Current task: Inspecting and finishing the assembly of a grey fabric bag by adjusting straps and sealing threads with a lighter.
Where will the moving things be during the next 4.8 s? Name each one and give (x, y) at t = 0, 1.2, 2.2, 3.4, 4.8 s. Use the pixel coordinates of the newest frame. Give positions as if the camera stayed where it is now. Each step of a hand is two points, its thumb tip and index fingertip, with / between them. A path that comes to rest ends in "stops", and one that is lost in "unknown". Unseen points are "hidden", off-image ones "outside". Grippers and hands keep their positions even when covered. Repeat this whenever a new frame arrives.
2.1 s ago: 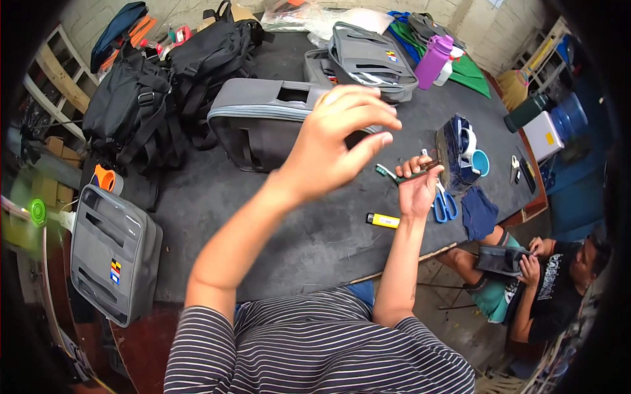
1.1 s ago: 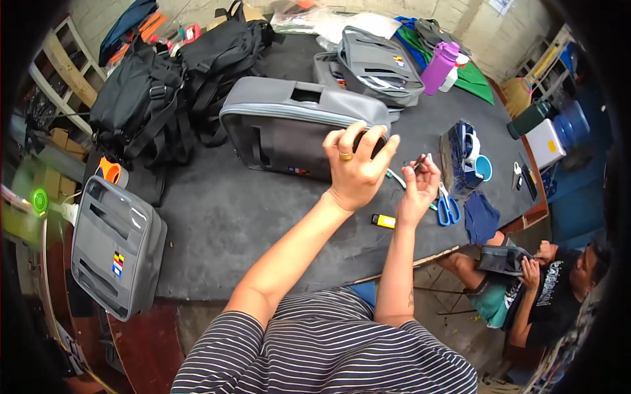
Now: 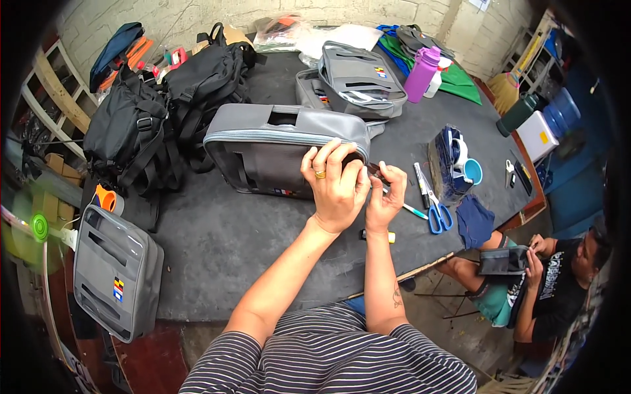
grey fabric bag with clear front and strap: (284, 150) (278, 155) (278, 153) (295, 175) (296, 170)
small teal thread snips: (380, 176) (384, 185) (384, 187) (386, 227) (386, 227)
left hand: (361, 171)/(358, 169) (349, 156)/(359, 144) (349, 157)/(359, 144) (278, 181)/(276, 152) (294, 184)/(297, 149)
right hand: (372, 177)/(379, 164) (382, 187)/(385, 176) (380, 183)/(382, 176) (345, 169)/(348, 142) (359, 161)/(368, 147)

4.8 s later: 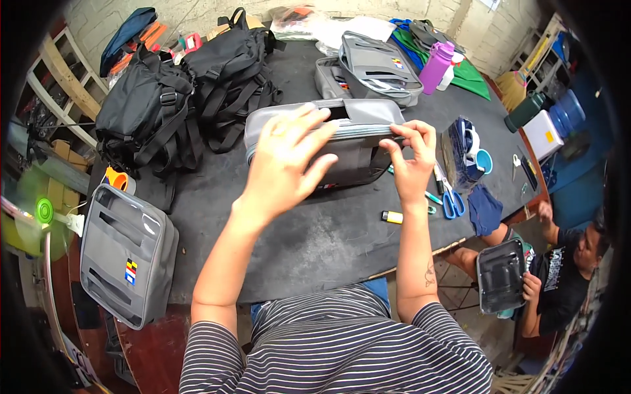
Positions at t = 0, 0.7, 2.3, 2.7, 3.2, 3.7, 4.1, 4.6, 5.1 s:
grey fabric bag with clear front and strap: (330, 146) (332, 145) (328, 145) (328, 147) (326, 144) (324, 146) (327, 146) (331, 146) (346, 148)
small teal thread snips: (431, 209) (431, 209) hidden (404, 154) hidden hidden hidden hidden (426, 159)
left hand: (328, 158)/(334, 125) (340, 149)/(346, 127) (382, 146)/(395, 123) (379, 140)/(392, 114) (372, 143)/(388, 113) (367, 144)/(379, 112) (367, 144)/(378, 113) (223, 153)/(217, 140) (324, 166)/(317, 140)
right hand: (386, 142)/(395, 129) (424, 145)/(420, 142) (438, 190)/(437, 187) (396, 157)/(404, 144) (423, 141)/(423, 132) (408, 135)/(399, 125) (422, 133)/(414, 123) (432, 186)/(436, 185) (432, 161)/(432, 152)

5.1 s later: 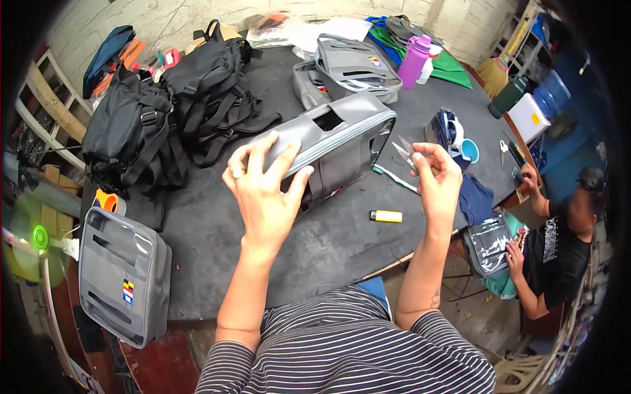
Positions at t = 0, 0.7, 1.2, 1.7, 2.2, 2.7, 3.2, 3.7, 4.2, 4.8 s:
grey fabric bag with clear front and strap: (325, 153) (333, 152) (322, 160) (324, 162) (286, 167) (272, 172) (274, 158) (280, 155) stops
small teal thread snips: (407, 156) hidden hidden hidden hidden hidden (421, 212) stops
left hand: (305, 173)/(295, 148) (320, 184)/(315, 160) (280, 190)/(244, 157) (286, 221)/(253, 185) (207, 204)/(206, 179) (196, 216)/(194, 186) (213, 211)/(195, 172) (201, 203)/(186, 170) (260, 107)/(271, 92) (284, 124)/(290, 107)
right hand: (415, 156)/(414, 148) (418, 130)/(417, 130) (432, 157)/(432, 156) (388, 157)/(398, 138) (364, 150)/(360, 138) (356, 152)/(352, 136) (354, 149)/(353, 132) (355, 154)/(364, 137) (339, 189)/(339, 186) (353, 186)/(347, 180)

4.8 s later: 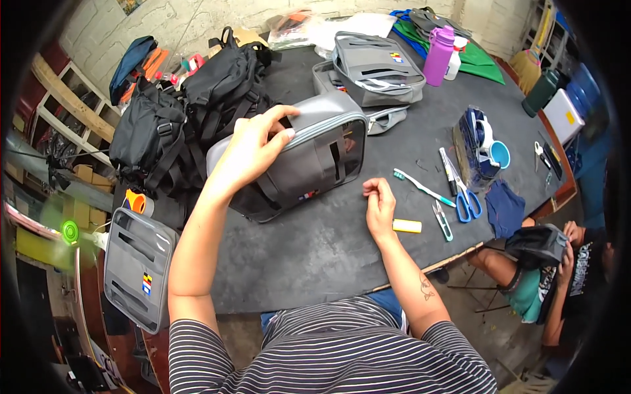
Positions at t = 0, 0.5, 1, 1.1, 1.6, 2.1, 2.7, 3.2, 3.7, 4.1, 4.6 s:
grey fabric bag with clear front and strap: (294, 158) (291, 169) (300, 176) (305, 170) (303, 152) (284, 160) (273, 164) (282, 171) (269, 176) (310, 195) (312, 192)
left hand: (289, 133)/(295, 116) (261, 114)/(265, 99) (240, 163)/(251, 154) (247, 172)/(259, 167) (259, 155)/(254, 82) (268, 125)/(279, 93) (270, 204)/(276, 192) (275, 175)/(294, 177) (300, 185)/(311, 179) (282, 128)/(314, 139) (283, 214)/(281, 187)
right hand: (373, 193)/(367, 186) (389, 183)/(385, 183) (353, 207)/(365, 161) (350, 202)/(366, 157) (394, 171)/(353, 176) (316, 205)/(316, 188) (308, 215)/(309, 206) (320, 229)/(322, 220) (386, 229)/(390, 209) (327, 213)/(334, 190) (401, 193)/(398, 189)

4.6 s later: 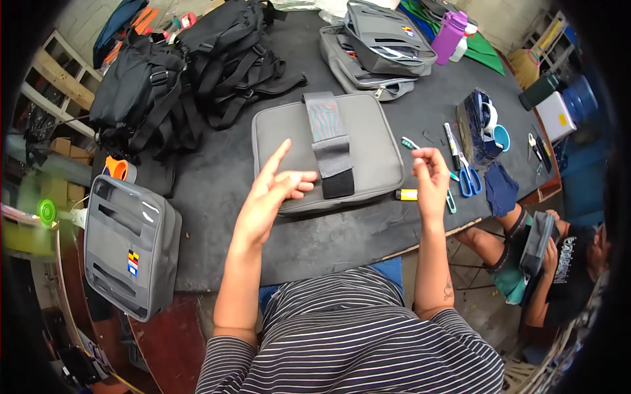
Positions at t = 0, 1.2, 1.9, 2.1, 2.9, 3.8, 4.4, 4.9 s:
grey fabric bag with clear front and strap: (328, 151) (311, 157) (334, 172) (335, 171) (332, 169) (314, 166) (322, 166) (321, 163)
left hand: (297, 173)/(289, 145) (334, 189)/(304, 144) (347, 220)/(347, 191) (349, 192)/(348, 159) (311, 85)/(292, 65) (296, 83)/(298, 78) (326, 166)/(315, 133) (335, 156)/(338, 128)
right hand: (414, 160)/(411, 155) (338, 172)/(335, 164) outside outside/(319, 10) (327, 11)/(325, 8) (335, 132)/(330, 129) (325, 68)/(312, 61) (319, 55)/(309, 60)

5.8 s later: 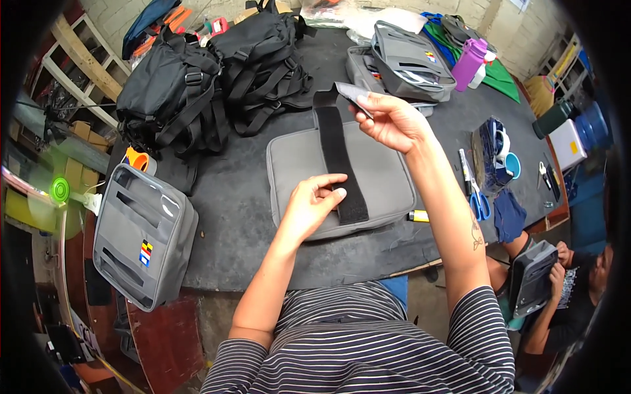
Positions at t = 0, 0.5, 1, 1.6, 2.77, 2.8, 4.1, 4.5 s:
grey fabric bag with clear front and strap: (341, 180) (339, 180) (338, 179) (337, 177) (335, 170) stops
left hand: (345, 193)/(343, 171) (337, 187)/(338, 162) (334, 183)/(334, 162) (334, 180)/(337, 157) (329, 169)/(330, 152) (329, 169)/(330, 152) (322, 136)/(332, 134) (311, 133)/(327, 133)
right hand: (361, 98)/(349, 96) (357, 203)/(366, 156) (355, 207)/(361, 167) (355, 208)/(361, 167) (352, 197)/(345, 179) (352, 194)/(344, 178) (353, 178)/(363, 160) (342, 178)/(345, 152)

